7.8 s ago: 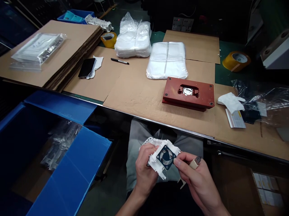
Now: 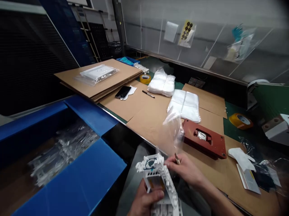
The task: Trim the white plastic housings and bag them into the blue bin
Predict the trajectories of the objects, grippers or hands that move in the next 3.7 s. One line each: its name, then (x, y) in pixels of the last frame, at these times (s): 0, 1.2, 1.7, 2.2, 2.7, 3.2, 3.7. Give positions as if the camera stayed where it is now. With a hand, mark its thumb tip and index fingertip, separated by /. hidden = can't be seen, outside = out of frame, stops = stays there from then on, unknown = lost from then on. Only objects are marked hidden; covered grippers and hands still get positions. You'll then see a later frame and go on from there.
white plastic housing with grey, yellow-marked insert: (159, 187) (185, 208) (181, 209) (176, 210) (176, 213) (188, 200) (184, 202)
cream-handled trimming knife: (177, 160) outside outside outside outside outside outside
clear plastic bag: (171, 133) (223, 194) (218, 195) (197, 191) (189, 203) (182, 188) (183, 196)
left hand: (165, 192)/(161, 177) outside/(187, 179) unknown
right hand: (164, 161)/(169, 169) outside outside outside outside (196, 211)/(191, 204) (187, 214)/outside

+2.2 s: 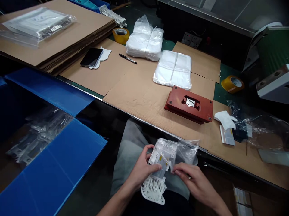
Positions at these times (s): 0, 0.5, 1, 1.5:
white plastic housing with grey, yellow-marked insert: (158, 170) (160, 171) (170, 161) (166, 164)
cream-handled trimming knife: (189, 195) (178, 204) (191, 172) (186, 177)
clear plastic bag: (178, 154) (171, 163) (165, 154) (164, 159)
left hand: (162, 167)/(155, 148) (154, 150)/(156, 154) (157, 163)/(157, 172) (141, 149)/(145, 151)
right hand: (177, 173)/(171, 175) (171, 207)/(164, 200) (176, 169)/(173, 163) (167, 173)/(168, 178)

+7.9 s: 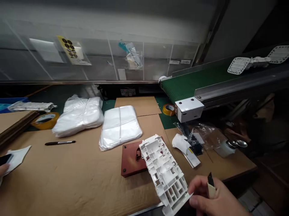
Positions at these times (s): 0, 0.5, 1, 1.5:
white plastic housing: (163, 172) (170, 169) (149, 197) outside
cream-handled trimming knife: (211, 188) (216, 195) outside outside
right hand: (188, 200)/(188, 196) (189, 196)/(192, 197) outside outside

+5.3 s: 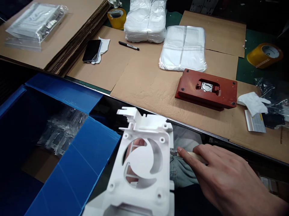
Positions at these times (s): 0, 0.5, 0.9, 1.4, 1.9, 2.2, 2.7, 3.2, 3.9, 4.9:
white plastic housing: hidden hidden (142, 140) (151, 142) (166, 149) (165, 151) (166, 153) (161, 139) (138, 139) (120, 146)
cream-handled trimming knife: (192, 156) (199, 155) (188, 134) (194, 133) (183, 146) (175, 150) (178, 152) (180, 147) (183, 131) (177, 156)
right hand: (201, 166)/(180, 151) (197, 161)/(180, 151) (200, 146)/(191, 135) (192, 139)/(187, 131) (182, 174)/(164, 173) (179, 210)/(163, 186) (178, 201)/(164, 178) (165, 147)/(163, 130) (180, 136)/(177, 125) (168, 162)/(168, 144)

